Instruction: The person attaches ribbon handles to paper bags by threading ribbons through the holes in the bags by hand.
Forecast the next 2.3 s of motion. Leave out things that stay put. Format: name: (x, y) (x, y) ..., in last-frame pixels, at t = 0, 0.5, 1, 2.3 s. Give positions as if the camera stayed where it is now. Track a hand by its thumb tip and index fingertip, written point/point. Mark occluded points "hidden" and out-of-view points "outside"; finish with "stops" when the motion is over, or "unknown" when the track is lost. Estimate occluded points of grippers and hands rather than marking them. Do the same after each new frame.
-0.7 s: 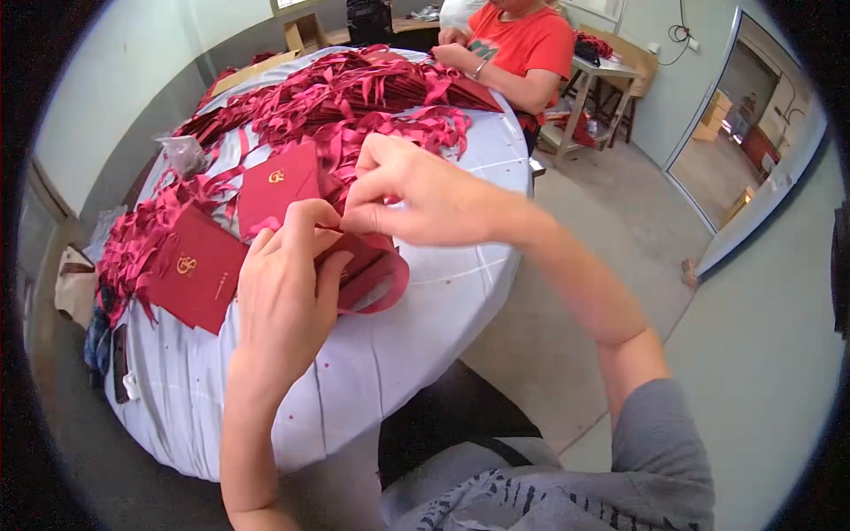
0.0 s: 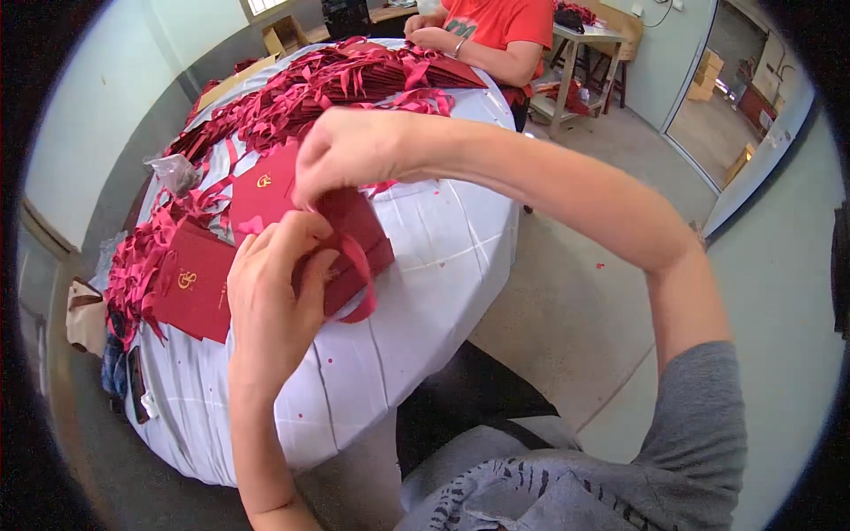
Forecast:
red paper bag with gold logo: (349, 250) (352, 243) (348, 262) (353, 289)
pink satin ribbon: (356, 259) (321, 172) (322, 189) (345, 204)
left hand: (323, 255)/(318, 237) (345, 259)/(319, 241) (312, 254)/(302, 251) (238, 273)/(268, 304)
right hand: (300, 201)/(307, 208) (310, 87)/(307, 103) (312, 219)/(301, 220) (327, 184)/(329, 194)

